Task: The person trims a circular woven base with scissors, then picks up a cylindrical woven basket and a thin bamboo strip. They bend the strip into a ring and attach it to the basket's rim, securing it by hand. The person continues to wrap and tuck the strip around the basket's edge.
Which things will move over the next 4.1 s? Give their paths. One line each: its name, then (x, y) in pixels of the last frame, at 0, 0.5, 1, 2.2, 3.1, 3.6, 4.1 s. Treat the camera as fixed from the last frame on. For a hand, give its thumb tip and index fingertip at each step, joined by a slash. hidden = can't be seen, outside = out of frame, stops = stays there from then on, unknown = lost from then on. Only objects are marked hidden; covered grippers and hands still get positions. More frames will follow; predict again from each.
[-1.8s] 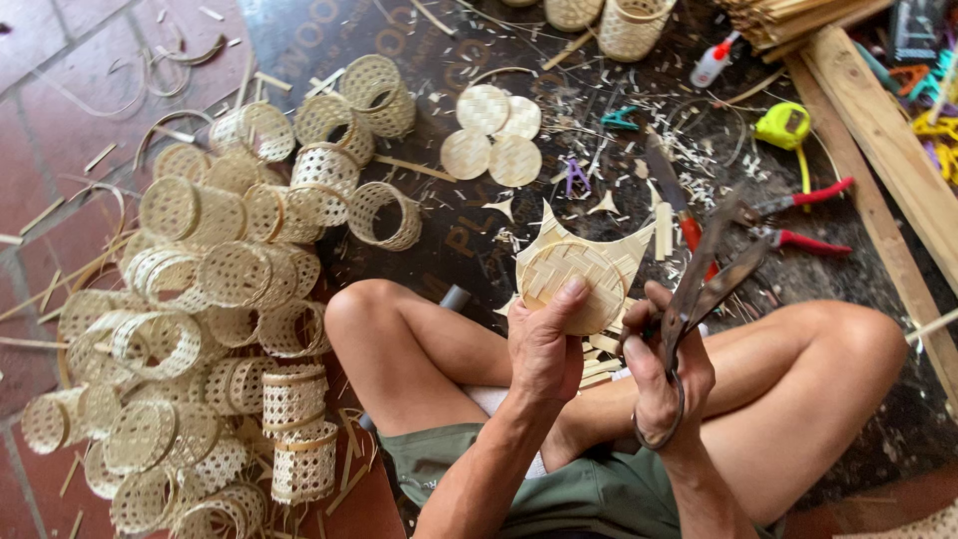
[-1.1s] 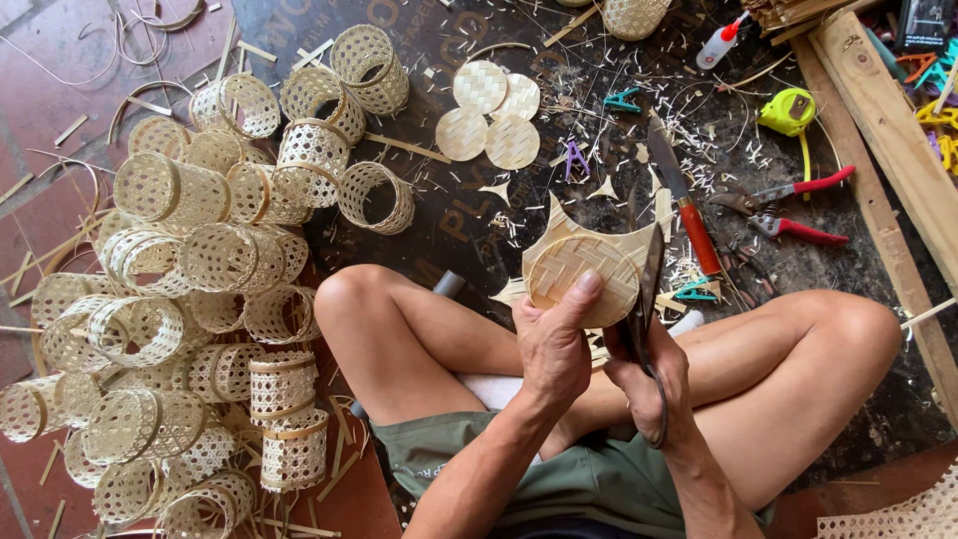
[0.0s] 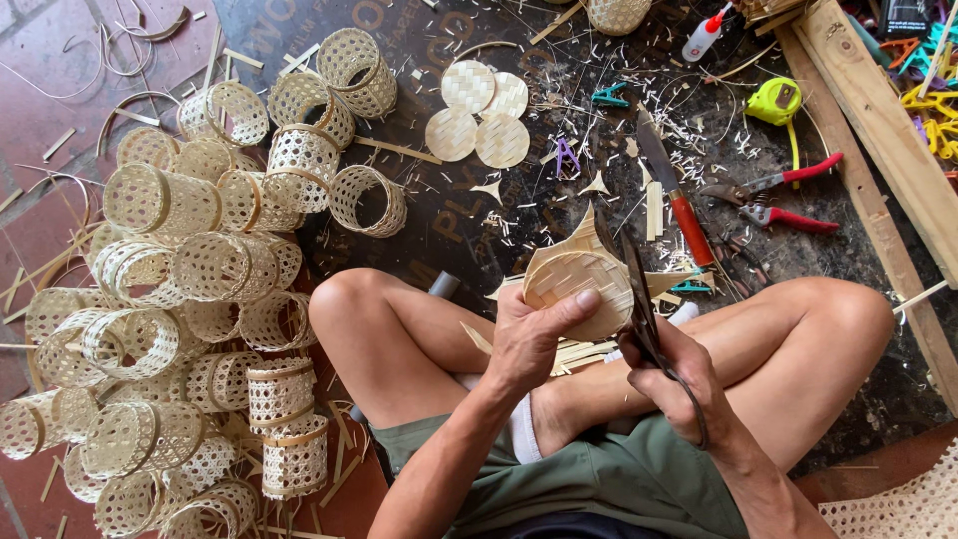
large black scissors: (647, 329) (649, 332) (646, 327) (653, 342) (654, 349) (663, 353) (653, 346)
round woven template disc: (578, 293) (579, 308) (584, 323) (588, 338) (588, 359) (589, 371) (582, 378)
woven bamboo base piece: (579, 279) (579, 295) (583, 311) (588, 332) (588, 353) (589, 365) (582, 372)
left hand: (589, 298)/(595, 276) (593, 314)/(597, 294) (595, 332)/(605, 308) (600, 349)/(614, 324) (597, 370)/(601, 363) (593, 385)/(598, 368) (582, 392)/(586, 371)
right hand: (636, 371)/(624, 345) (647, 377)/(631, 344) (658, 378)/(641, 342) (678, 398)/(650, 352) (679, 398)/(641, 346) (684, 390)/(639, 333) (681, 381)/(641, 336)

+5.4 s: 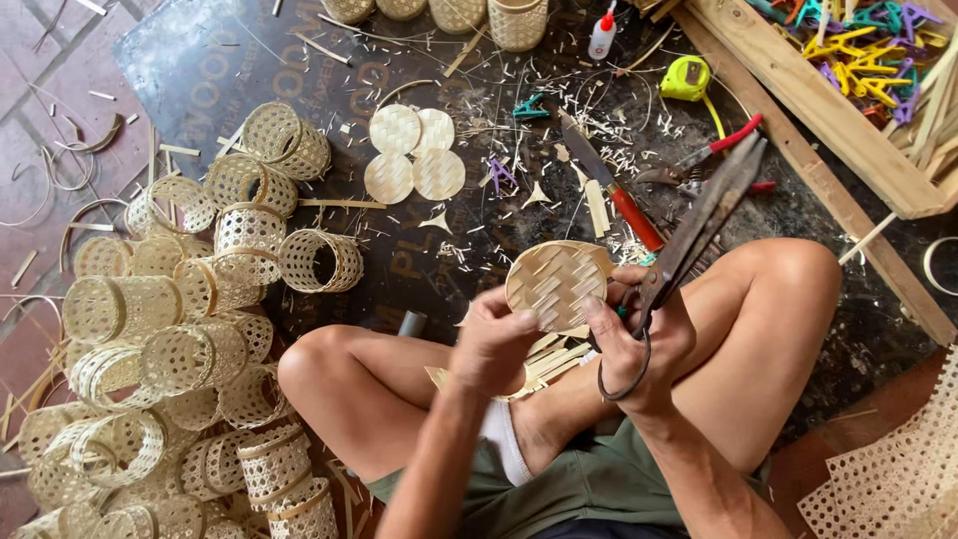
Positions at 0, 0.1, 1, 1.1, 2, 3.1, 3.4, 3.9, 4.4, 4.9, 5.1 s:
large black scissors: (666, 269) (663, 274) (580, 355) (583, 345) (588, 333) (606, 346) (608, 345) (618, 346) (667, 329) (719, 377) (725, 390)
round woven template disc: (557, 286) (549, 284) (468, 288) (486, 296) (512, 326) (525, 337) (528, 342) (534, 354) (532, 341) (380, 290) (374, 287)
woven bamboo base piece: (561, 280) (554, 279) (476, 284) (491, 292) (512, 322) (524, 332) (527, 337) (533, 350) (532, 336) (380, 287) (374, 285)
left hand: (533, 308)/(551, 276) (538, 311)/(545, 279) (477, 292)/(470, 273) (495, 300)/(489, 280) (522, 330)/(522, 305) (534, 341)/(535, 315) (539, 349)/(540, 320) (547, 361)/(549, 332) (541, 347)/(542, 326) (378, 293)/(378, 278) (368, 285)/(369, 270)
right hand: (591, 303)/(616, 281) (582, 299)/(611, 279) (575, 409)/(552, 368) (573, 396)/(549, 358) (578, 394)/(562, 357) (603, 394)/(591, 372) (608, 397)/(586, 360) (631, 384)/(597, 353) (689, 353)/(691, 337) (710, 426)/(734, 395) (521, 431)/(518, 373)

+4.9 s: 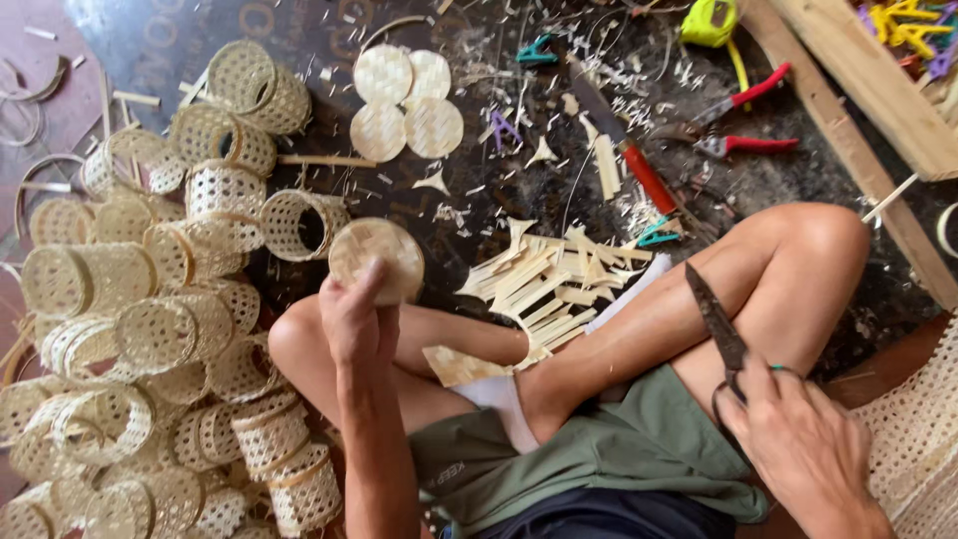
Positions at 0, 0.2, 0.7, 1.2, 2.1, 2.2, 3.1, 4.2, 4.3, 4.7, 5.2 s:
round woven template disc: (376, 260) (367, 256) (372, 266) (367, 268) (377, 272) (384, 274) (530, 276) (515, 281) (512, 275) (583, 247) outside
woven bamboo base piece: (376, 258) (371, 250) (375, 254) (371, 251) (368, 252) (365, 254) (494, 254) (513, 270) (509, 266) (503, 249) (399, 172)
bunch of bamboo offcuts: (551, 281) (551, 281) (536, 285) (523, 321) outside outside outside hidden hidden hidden hidden
left hand: (373, 264)/(373, 247) (361, 254)/(361, 237) (367, 267)/(366, 250) (362, 270)/(360, 253) (372, 270)/(372, 253) (380, 281)/(379, 266) (536, 273)/(539, 257) (466, 278)/(511, 233) (454, 277)/(505, 230) (504, 239)/(513, 211) (415, 142)/(417, 130)
right hand: (725, 400)/(751, 368) (529, 407)/(526, 348) (507, 303)/(509, 215) (494, 332)/(509, 313) outside outside outside (518, 330)/(517, 240) (509, 324)/(514, 233) (566, 286)/(592, 206) outside

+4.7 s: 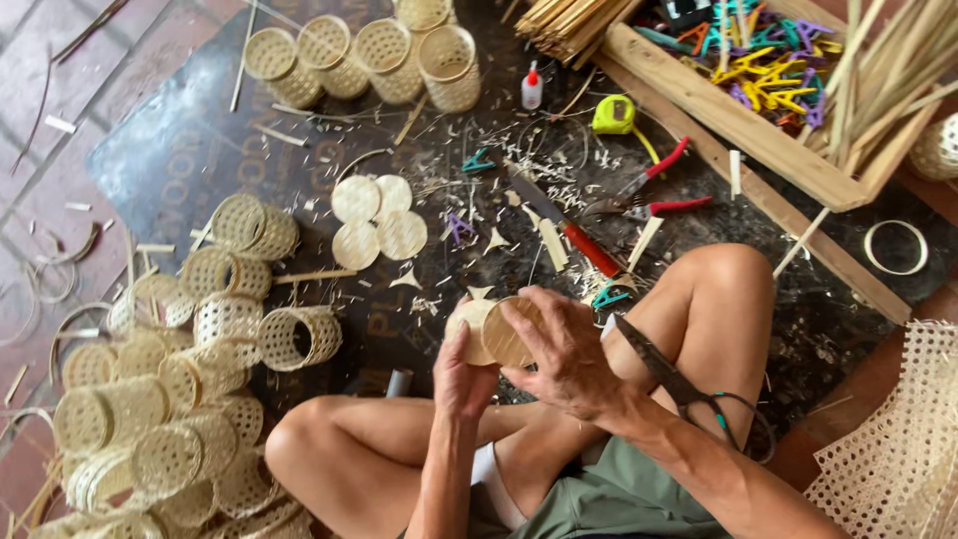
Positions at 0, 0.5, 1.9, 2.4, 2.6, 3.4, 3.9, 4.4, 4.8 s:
round woven template disc: (513, 331) (906, 70) hidden hidden hidden hidden hidden hidden hidden
woven bamboo base piece: (474, 331) (374, 279) (352, 196) (347, 179) stops
cylindrical woven basket: (299, 337) (299, 337) (299, 337) (299, 337) (299, 337) (329, 312) (301, 327) (269, 338) (271, 329)
curved pointed bamboo scrap: (479, 292) (479, 292) (479, 292) (479, 292) (479, 292) (479, 292) (479, 292) (475, 318) (397, 281)
left hand: (460, 328)/(468, 301) (377, 259)/(380, 246) (362, 202)/(333, 183) (247, 252)/(245, 240) (183, 354)/(176, 343) (329, 343)/(329, 343) (317, 357)/(310, 358) (264, 380)/(262, 373) (248, 397)/(243, 387)
right hand: (510, 365)/(509, 299) (846, 100)/(937, 32) (723, 357)/(747, 336) (754, 328)/(782, 312) unknown

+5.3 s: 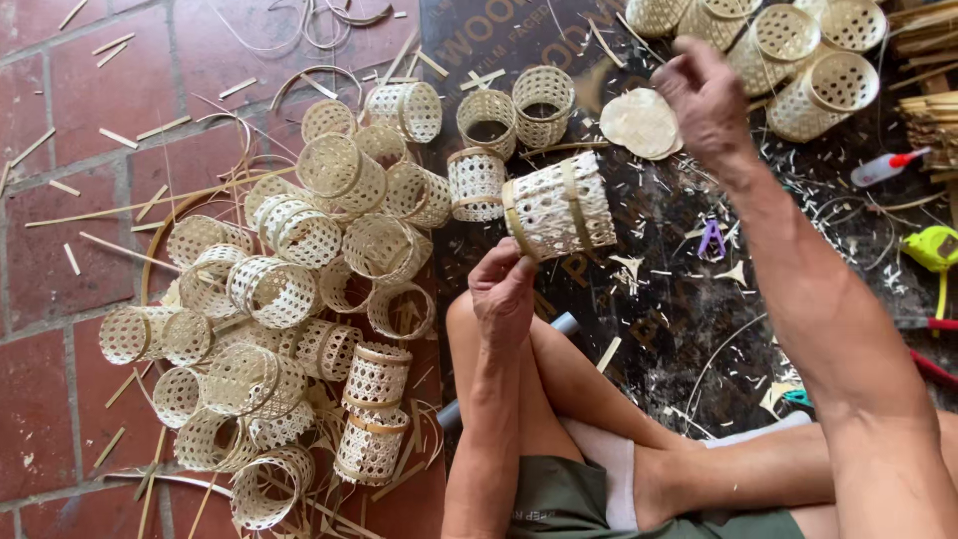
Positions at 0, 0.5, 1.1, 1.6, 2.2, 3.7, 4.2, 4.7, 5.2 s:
cylindrical woven basket: (558, 207) (686, 320) (692, 329) (691, 333) (690, 337) (706, 337) (704, 339) (743, 316) (709, 338)
left hand: (531, 261)/(529, 247) (706, 362)/(703, 358) (675, 307)/(671, 306) (673, 312)/(666, 319) (698, 305)/(691, 298) (694, 321)/(684, 314) (691, 326)/(684, 327) (704, 338)/(707, 321) (702, 329)/(701, 321)
right hand: (652, 81)/(655, 71) (757, 333)/(749, 324) (731, 333)/(730, 327) (732, 335)/(731, 329) (716, 328)/(736, 309) (768, 342)/(764, 334) (752, 344)/(750, 340) (792, 360)/(808, 354) (764, 334)/(759, 331)

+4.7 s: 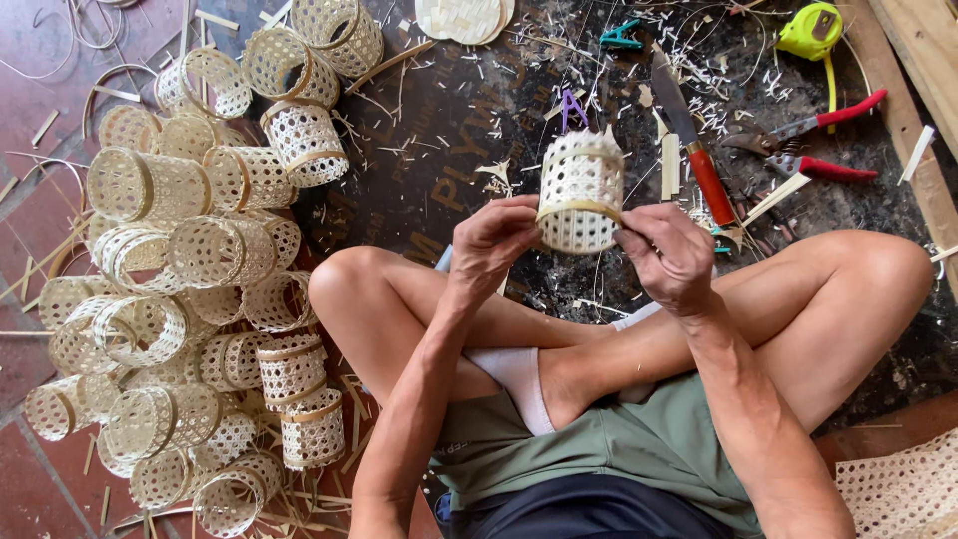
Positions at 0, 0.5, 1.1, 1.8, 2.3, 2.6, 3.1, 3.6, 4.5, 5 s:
cylindrical woven basket: (581, 192) (577, 222) stops
gray plastic pipe: (446, 259) (446, 259) (454, 212) (465, 149) (441, 159) (438, 159) (439, 154) (438, 157) (435, 164) (443, 163)
left hand: (537, 231)/(536, 213) (548, 220)/(552, 210) (479, 267)/(452, 255) (496, 141)/(462, 105) (500, 110)/(472, 76) (494, 109)/(469, 78) (495, 108)/(469, 75) (494, 108)/(467, 79) (498, 112)/(467, 81) (499, 117)/(468, 81)
right hand: (618, 226)/(627, 215) (615, 201)/(612, 200) (811, 151)/(808, 145) (878, 79)/(865, 80) outside outside outside outside outside outside

